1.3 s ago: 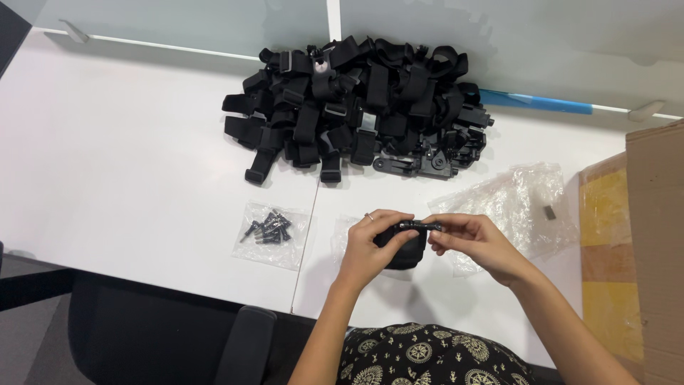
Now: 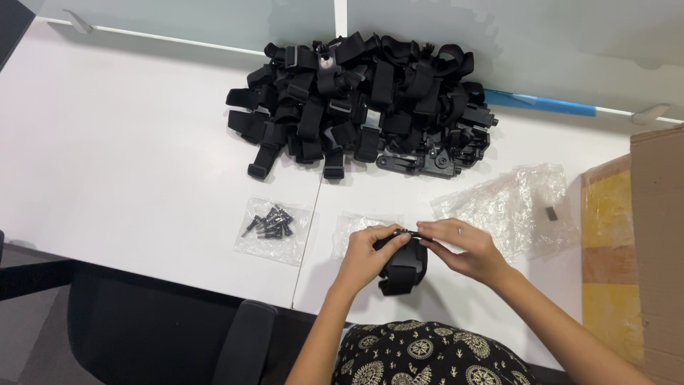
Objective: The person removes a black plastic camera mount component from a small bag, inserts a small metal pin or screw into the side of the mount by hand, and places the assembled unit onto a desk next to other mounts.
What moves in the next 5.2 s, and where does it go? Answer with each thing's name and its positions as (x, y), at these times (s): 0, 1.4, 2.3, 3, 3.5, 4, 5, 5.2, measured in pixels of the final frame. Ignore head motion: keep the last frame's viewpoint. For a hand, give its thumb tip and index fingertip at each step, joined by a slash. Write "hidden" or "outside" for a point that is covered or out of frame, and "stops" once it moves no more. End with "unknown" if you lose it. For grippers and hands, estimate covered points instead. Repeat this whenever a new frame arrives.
black head-strap camera mount: (403, 262) (399, 255) (400, 253) (390, 262) (390, 271) (370, 279) (376, 280) (379, 279)
black thumb screw: (420, 235) (423, 228) (424, 227) (416, 241) (404, 242) (385, 253) (391, 253) (392, 251)
left hand: (406, 238)/(404, 230) (404, 236)/(402, 222) (409, 236)/(408, 221) (398, 246)/(399, 233) (391, 249)/(390, 240) (374, 262)/(373, 248) stops
right hand: (428, 245)/(422, 229) (431, 214)/(419, 226) (435, 221)/(428, 228) (419, 227)/(414, 230) (410, 252)/(417, 252) (389, 245)/(385, 250) (398, 256)/(394, 249) (397, 256)/(398, 246)

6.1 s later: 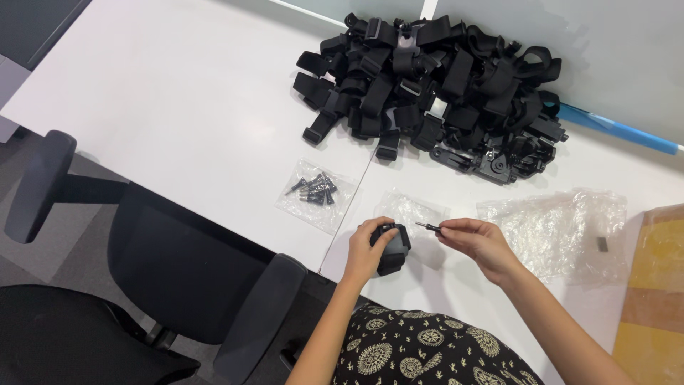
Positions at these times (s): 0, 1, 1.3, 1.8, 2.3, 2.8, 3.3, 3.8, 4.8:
black head-strap camera mount: (391, 248) (384, 247) (384, 247) (384, 247) (388, 237) (400, 218) (447, 176) (460, 106) (436, 57)
black thumb screw: (431, 228) (352, 215) (338, 208) (319, 203) stops
left hand: (394, 231)/(391, 223) (332, 214)/(329, 213) (333, 215)/(332, 213) (350, 224)/(343, 232) (386, 244)/(377, 243) (389, 238)/(349, 208) (446, 221)/(406, 166) (462, 144)/(431, 105) (433, 111)/(410, 87)
right hand: (448, 233)/(442, 227) (364, 217)/(367, 212) (341, 211)/(347, 206) (411, 212)/(419, 211) (406, 236)/(408, 249) (418, 228)/(440, 201) (460, 195)/(521, 154) (469, 119)/(497, 92) (456, 91)/(469, 55)

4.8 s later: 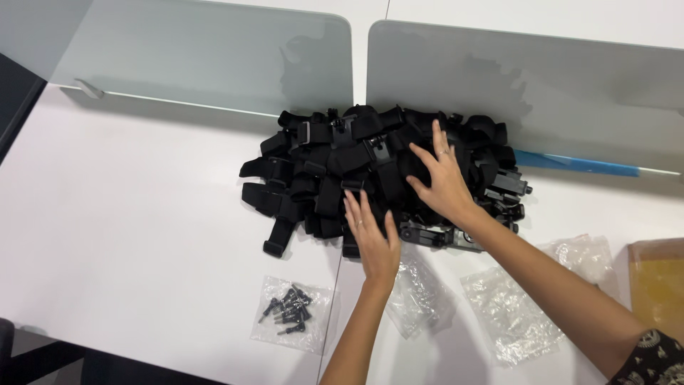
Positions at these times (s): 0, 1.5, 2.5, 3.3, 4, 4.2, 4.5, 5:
black head-strap camera mount: (378, 152) (385, 138) stops
small clear zip bag: (417, 296) (417, 312) (409, 310) (434, 316) (458, 304) (484, 300) (512, 284) (512, 284)
left hand: (389, 212)/(360, 191) (376, 313)/(387, 282) (403, 341)/(382, 283) (418, 324)/(397, 291) (452, 338)/(452, 311) (467, 331)/(468, 307) (504, 317)/(497, 295) (534, 305)/(491, 299)
right hand: (407, 180)/(410, 145) (393, 334)/(395, 291) (403, 324)/(405, 285) (447, 310)/(453, 289) (478, 320)/(474, 325) (504, 318)/(508, 307) (556, 297)/(561, 278) outside/(617, 374)

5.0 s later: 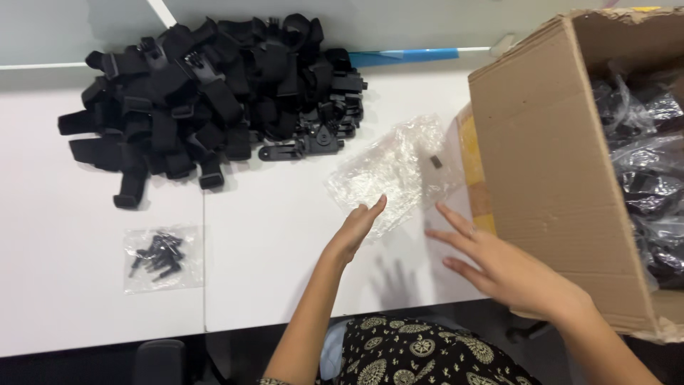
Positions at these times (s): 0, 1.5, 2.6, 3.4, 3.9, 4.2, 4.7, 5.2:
small clear zip bag: hidden outside outside (642, 140) (479, 186) (382, 227) (303, 227) (306, 241)
black head-strap camera mount: hidden outside outside (666, 128) (507, 163) (374, 261) (291, 221) (302, 239)
left hand: (386, 199)/(365, 208) (644, 257)/(632, 237) outside (630, 159)/(632, 147) (452, 201)/(450, 187) (379, 208)/(377, 198) (300, 222)/(304, 216) (296, 239)/(299, 241)
right hand: (449, 268)/(430, 232) outside/(636, 242) outside outside (578, 158)/(534, 149) (469, 196)/(436, 173) (314, 246)/(306, 223) (292, 255)/(301, 239)

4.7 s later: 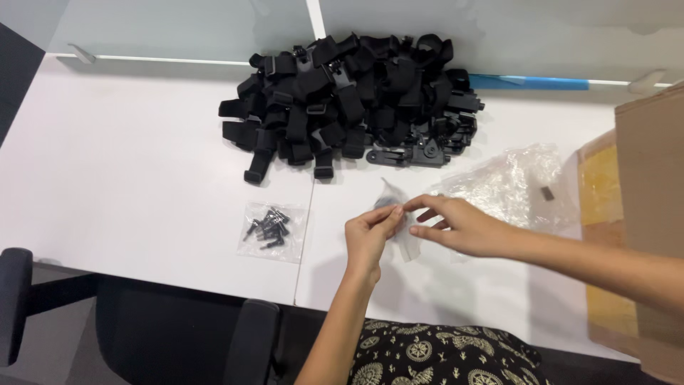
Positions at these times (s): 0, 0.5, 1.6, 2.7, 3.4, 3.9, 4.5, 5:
small clear zip bag: (397, 217) (388, 232) (379, 226) (373, 221) (381, 224) (383, 234) (377, 233) (343, 266)
black head-strap camera mount: (389, 209) (390, 230) (386, 234) (385, 224) (382, 232) (385, 237) (446, 191) (389, 231)
left hand: (399, 210)/(401, 208) (386, 228)/(387, 231) (383, 221)/(384, 221) (354, 229)/(352, 229) (348, 221)/(350, 215) (371, 232)/(376, 236) (336, 222)/(337, 226) (374, 213)/(368, 185)
right hand: (412, 231)/(405, 212) (383, 240)/(391, 228) (385, 225)/(391, 195) (415, 228)/(405, 214) (393, 225)/(393, 223) (400, 234)/(398, 224) (476, 199)/(477, 186) (434, 220)/(430, 202)

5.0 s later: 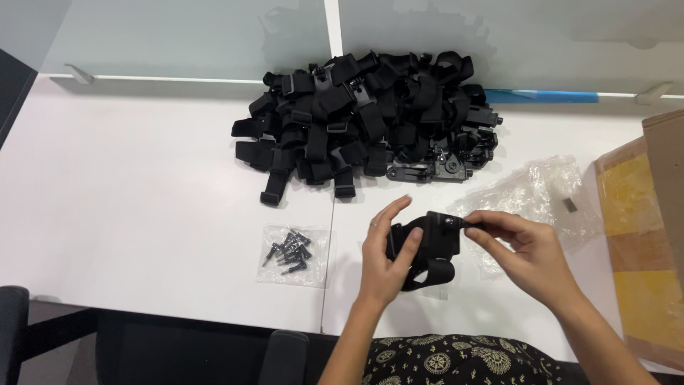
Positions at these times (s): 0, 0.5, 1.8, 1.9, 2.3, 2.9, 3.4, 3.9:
black head-strap camera mount: (426, 248) (411, 270) (421, 268) (427, 268) (415, 270) (418, 266) (420, 268) (421, 271)
black thumb screw: (468, 224) (441, 246) (441, 233) (449, 241) (431, 229) (438, 236) (439, 241) (444, 243)
left hand: (419, 231)/(406, 201) (428, 258)/(425, 239) (426, 240)/(425, 231) (435, 250)/(431, 236) (419, 241)/(415, 226) (428, 251)/(421, 232) (431, 255)/(425, 238) (432, 258)/(427, 239)
right hand: (476, 236)/(469, 218) (445, 253)/(436, 246) (460, 232)/(441, 216) (454, 221)/(438, 224) (449, 239)/(446, 226) (446, 243)/(440, 224) (452, 236)/(447, 238) (455, 232)/(448, 232)

